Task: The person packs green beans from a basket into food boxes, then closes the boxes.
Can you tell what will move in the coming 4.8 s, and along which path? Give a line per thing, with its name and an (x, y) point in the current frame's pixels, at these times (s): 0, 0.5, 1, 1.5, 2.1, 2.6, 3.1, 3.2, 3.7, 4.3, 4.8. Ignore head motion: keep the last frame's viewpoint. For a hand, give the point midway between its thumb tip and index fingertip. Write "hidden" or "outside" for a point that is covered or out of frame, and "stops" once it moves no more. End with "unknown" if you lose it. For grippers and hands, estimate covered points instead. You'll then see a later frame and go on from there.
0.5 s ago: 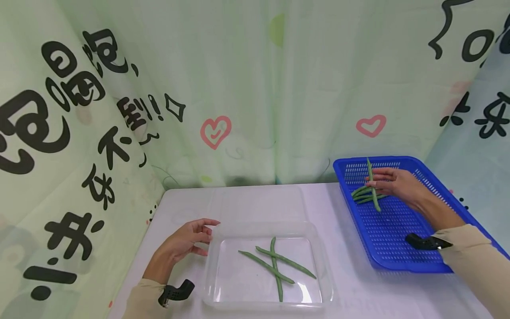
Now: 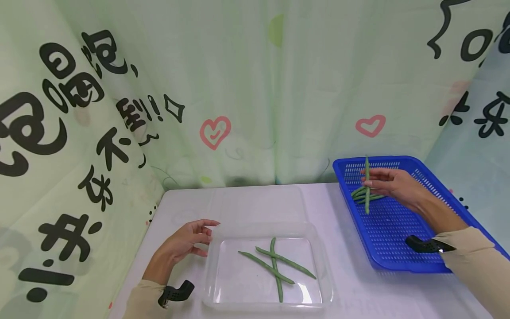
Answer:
green bean: (367, 186) (359, 189) (345, 195) (329, 209) (310, 225) (300, 242) (281, 271) stops
right hand: (370, 178) (360, 181) (345, 189) (330, 201) (311, 217) (298, 233) (302, 233) (305, 232) (319, 217) (350, 185) (368, 178)

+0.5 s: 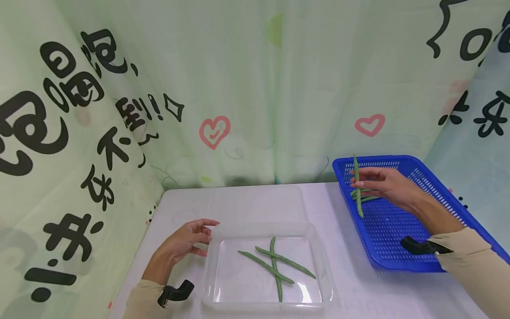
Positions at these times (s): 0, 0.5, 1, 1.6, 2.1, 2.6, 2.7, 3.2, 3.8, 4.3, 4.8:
green bean: (358, 186) (345, 192) (329, 206) (311, 221) (301, 238) (283, 267) stops
right hand: (359, 178) (345, 186) (330, 197) (312, 213) (299, 230) (304, 229) (306, 228) (320, 214) (349, 182) (366, 175) (375, 184)

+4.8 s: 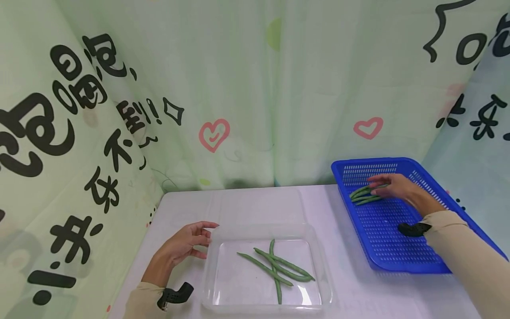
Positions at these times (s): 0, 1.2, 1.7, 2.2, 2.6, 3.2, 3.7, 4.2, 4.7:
green bean: (370, 190) (370, 190) (370, 190) (371, 188) (371, 187) (372, 184) (373, 182) (375, 179) (371, 182)

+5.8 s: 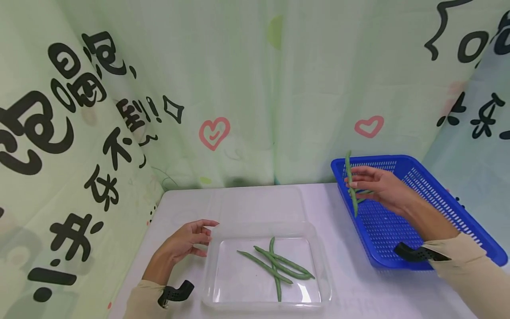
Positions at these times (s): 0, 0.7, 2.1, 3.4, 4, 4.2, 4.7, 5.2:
green bean: (351, 183) (331, 203) (293, 244) (279, 264) stops
right hand: (356, 178) (334, 192) (295, 235) (326, 197) (349, 179) (354, 177) (363, 178) (371, 187)

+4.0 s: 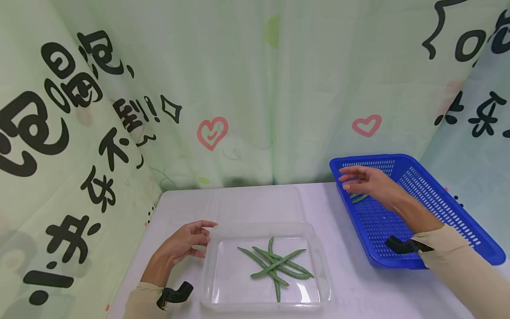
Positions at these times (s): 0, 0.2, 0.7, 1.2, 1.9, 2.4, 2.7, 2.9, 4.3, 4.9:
green bean: (369, 190) (369, 190) (369, 190) (369, 190) (371, 191) (376, 195) (375, 191) (373, 190) (360, 181) (350, 187)
right hand: (347, 178) (353, 176) (362, 177) (370, 186) (377, 192) (379, 191) (377, 184) (376, 181) (365, 170) (354, 176)

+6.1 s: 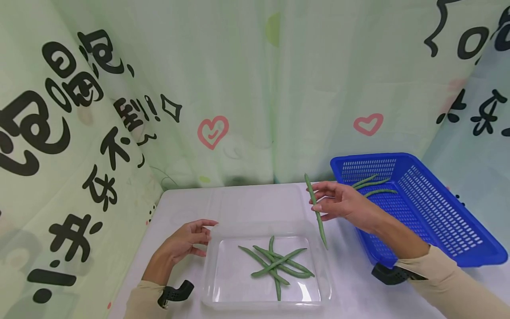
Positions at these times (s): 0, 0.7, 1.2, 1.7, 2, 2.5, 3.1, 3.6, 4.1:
green bean: (316, 210) (298, 237) (302, 265) stops
right hand: (318, 198) (298, 226) (306, 231) (324, 208) (337, 196) (354, 184) (366, 183) (371, 189) (374, 192)

